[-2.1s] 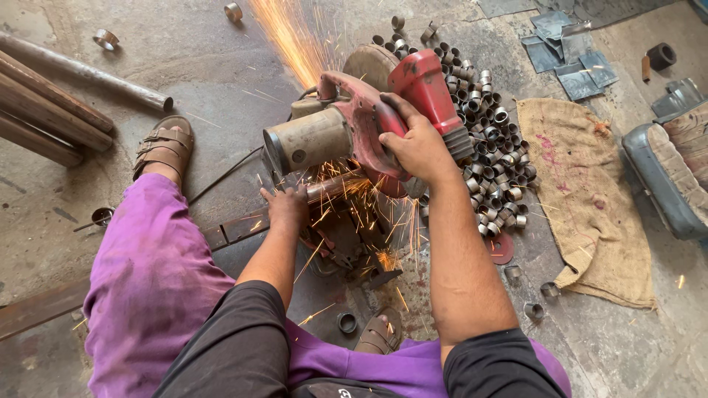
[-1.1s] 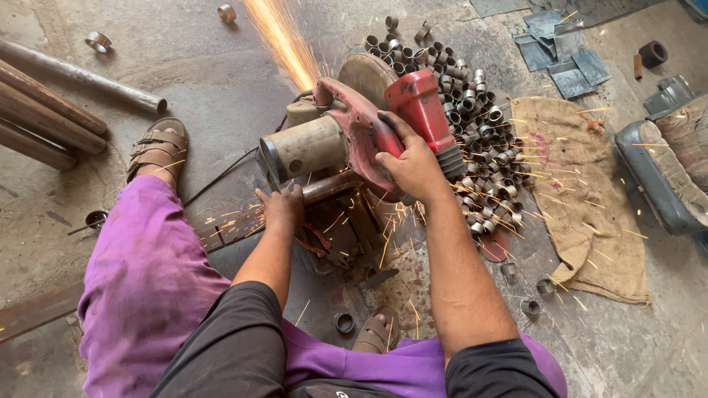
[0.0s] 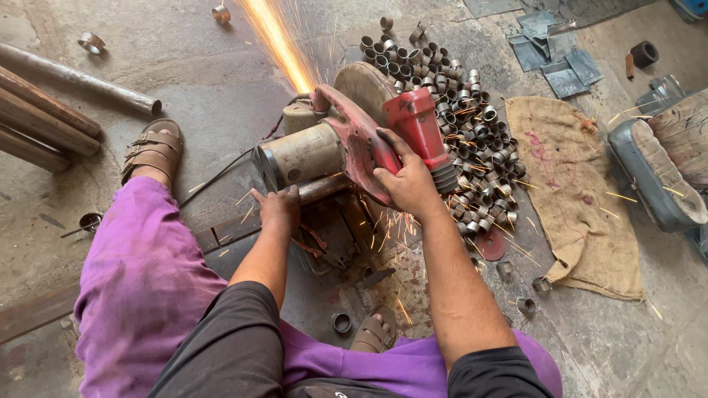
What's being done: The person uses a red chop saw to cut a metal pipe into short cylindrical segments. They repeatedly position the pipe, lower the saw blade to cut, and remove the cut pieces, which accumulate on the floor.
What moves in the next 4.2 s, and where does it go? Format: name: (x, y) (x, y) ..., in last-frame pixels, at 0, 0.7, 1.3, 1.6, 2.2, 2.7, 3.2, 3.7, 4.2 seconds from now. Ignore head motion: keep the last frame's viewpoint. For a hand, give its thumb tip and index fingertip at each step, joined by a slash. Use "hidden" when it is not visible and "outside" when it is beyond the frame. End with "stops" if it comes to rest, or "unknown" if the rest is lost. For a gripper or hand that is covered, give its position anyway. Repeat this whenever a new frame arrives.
red chop saw: (356, 140) (357, 143) (361, 145) (361, 136) (353, 93) (349, 93) stops
short metal pipe: (321, 189) (321, 189) (321, 188) (323, 189) (322, 186) (318, 173) (333, 191) (356, 219) (329, 186)
small metal pipe ring: hidden hidden hidden hidden (363, 172) (363, 172) (367, 184) (374, 204) (397, 239)
left hand: (289, 203)/(291, 196) (288, 207)/(293, 195) (291, 202)/(296, 198) (290, 210)/(292, 191) (295, 206)/(287, 184) (291, 203)/(287, 182) (303, 214)/(298, 189) (314, 221)/(325, 200) (298, 208)/(296, 182)
right hand: (376, 173)/(380, 130) (378, 178)/(381, 135) (380, 184)/(385, 143) (382, 168)/(379, 124) (364, 76)/(357, 31) (359, 76)/(354, 27) (361, 78)/(354, 31) stops

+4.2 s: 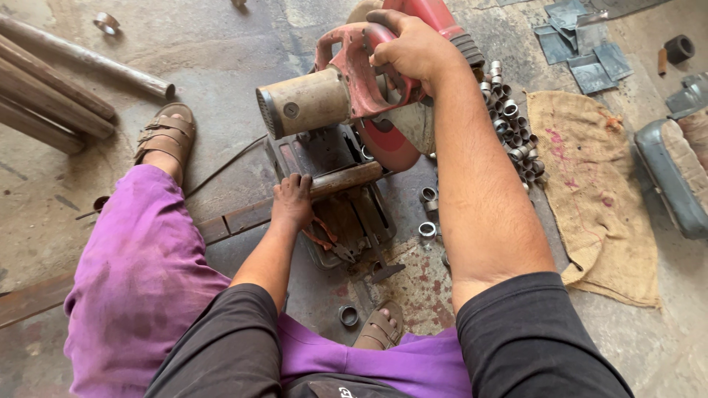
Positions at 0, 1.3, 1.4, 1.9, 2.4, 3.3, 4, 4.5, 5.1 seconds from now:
red chop saw: (364, 84) (359, 89) (358, 90) (360, 102) (358, 110) stops
left hand: (307, 203)/(307, 176) (307, 201)/(298, 187) (307, 201)/(297, 188) (304, 203)/(297, 188) (304, 204)/(296, 188) (305, 207)/(297, 189) (304, 206)/(297, 190) (302, 206)/(296, 190) (300, 197)/(299, 181)
right hand: (379, 66)/(373, 15) (376, 75)/(370, 20) (378, 78)/(371, 23) (379, 97)/(372, 47) (379, 111)/(375, 62) (380, 116)/(378, 67) (380, 118)/(378, 70) (380, 120)/(378, 72) (381, 121)/(380, 76)

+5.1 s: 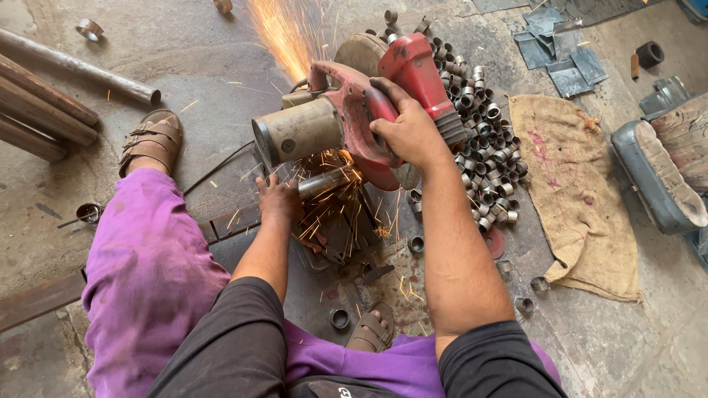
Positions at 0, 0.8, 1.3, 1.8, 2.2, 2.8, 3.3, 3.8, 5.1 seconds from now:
red chop saw: (354, 122) (359, 128) (363, 131) (364, 132) (365, 134) (366, 138) (366, 139) (365, 140) (367, 92)
left hand: (294, 201)/(292, 185) (296, 197)/(295, 188) (298, 200)/(295, 189) (298, 199)/(296, 189) (298, 199)/(296, 187) (299, 200)/(298, 191) (300, 200)/(298, 190) (300, 199)/(300, 180) (313, 207)/(305, 187)
right hand: (376, 128)/(374, 84) (381, 139)/(381, 93) (382, 147)/(385, 101) (384, 154)/(387, 109) (385, 159)/(389, 115) (386, 167)/(390, 124) (386, 172)/(391, 129) (386, 173)/(391, 131) (376, 73)/(369, 26)

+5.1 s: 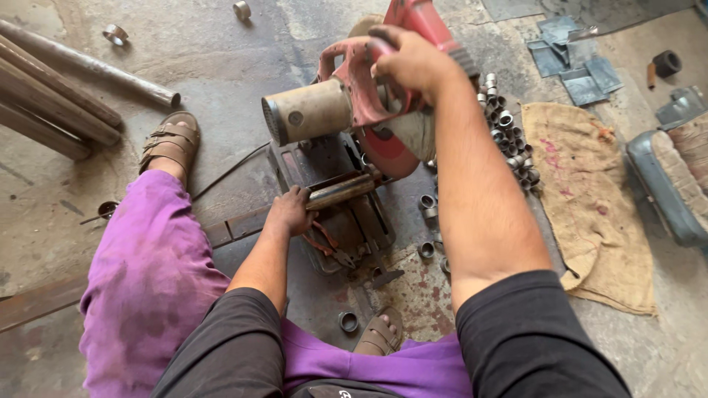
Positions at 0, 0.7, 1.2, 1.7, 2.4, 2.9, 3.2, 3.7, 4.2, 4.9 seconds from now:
short metal pipe: (337, 192) (360, 218) (339, 184) (339, 181) (344, 185) stops
red-handled pliers: (330, 248) (330, 248) (330, 248) (330, 248) (330, 248) (331, 248) (335, 252) (339, 253) (339, 257) (292, 227)
small metal pipe ring: (375, 175) (403, 223) (415, 248) stops
left hand: (315, 211)/(307, 192) (331, 225)/(333, 205) (316, 206)/(308, 183) (319, 200)/(315, 174) (313, 227)/(324, 205) (304, 254)/(309, 246) (320, 261)/(321, 251) (331, 260)/(332, 253) (317, 260)/(327, 256) (272, 234)/(270, 225)
right hand: (376, 76)/(369, 28) (372, 57)/(365, 16) (372, 61)/(367, 22) (367, 69)/(364, 31) (375, 65)/(379, 71) (378, 68)/(381, 68) (376, 70)/(379, 65) (377, 71)/(376, 49) (379, 76)/(376, 39) (381, 65)/(380, 56)

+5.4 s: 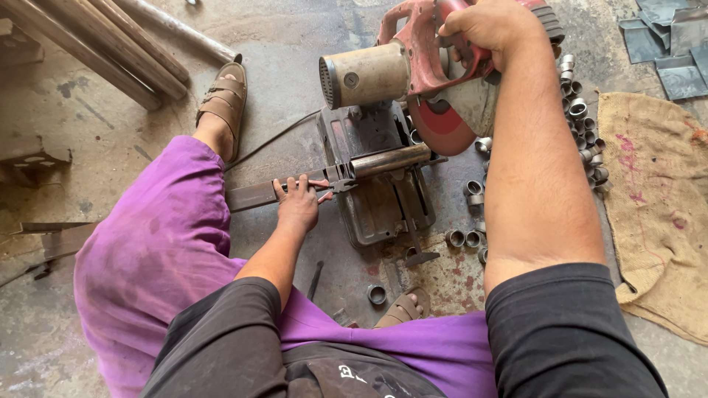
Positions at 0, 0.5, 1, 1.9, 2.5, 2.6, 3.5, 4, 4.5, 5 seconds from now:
red chop saw: (420, 66) (418, 67) (416, 70) (416, 71) (417, 72) (417, 72) (418, 75) (415, 76) (416, 83) (415, 93)
left hand: (308, 200)/(308, 190) (302, 201)/(302, 190) (307, 195)/(307, 183) (301, 190)/(307, 179) (305, 194)/(309, 181) (307, 190)/(309, 178) (316, 187)/(308, 173) stops
right hand: (443, 35)/(446, 27) (443, 34)/(448, 30) (441, 39)/(445, 32) (444, 42)/(448, 38) (443, 44)/(446, 37) (444, 45)/(447, 37) (441, 52)/(445, 28) (436, 56)/(442, 27) (440, 73)/(444, 15) (437, 93)/(440, 38)

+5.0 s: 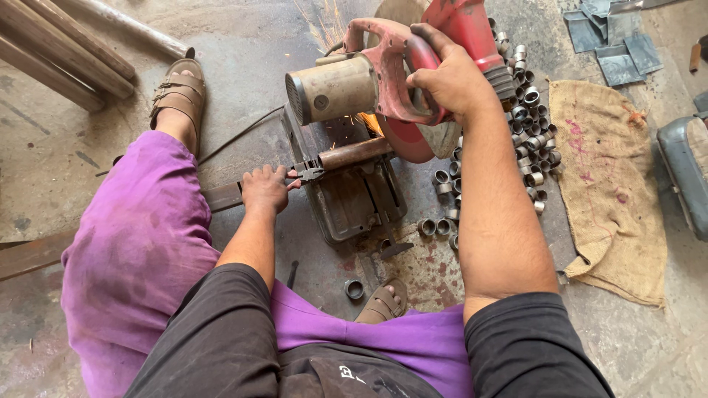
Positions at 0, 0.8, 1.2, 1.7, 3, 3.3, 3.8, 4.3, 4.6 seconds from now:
red chop saw: (389, 84) (390, 85) (390, 87) (391, 88) (393, 96) (393, 98) (394, 103) (395, 108) (395, 110)
right hand: (412, 83)/(412, 27) (414, 84)/(417, 30) (413, 85)/(417, 33) (415, 87)/(418, 35) (418, 101)/(423, 51) (418, 106)/(423, 56) (419, 114)/(424, 66) (416, 130)/(423, 77) (418, 132)/(425, 81)

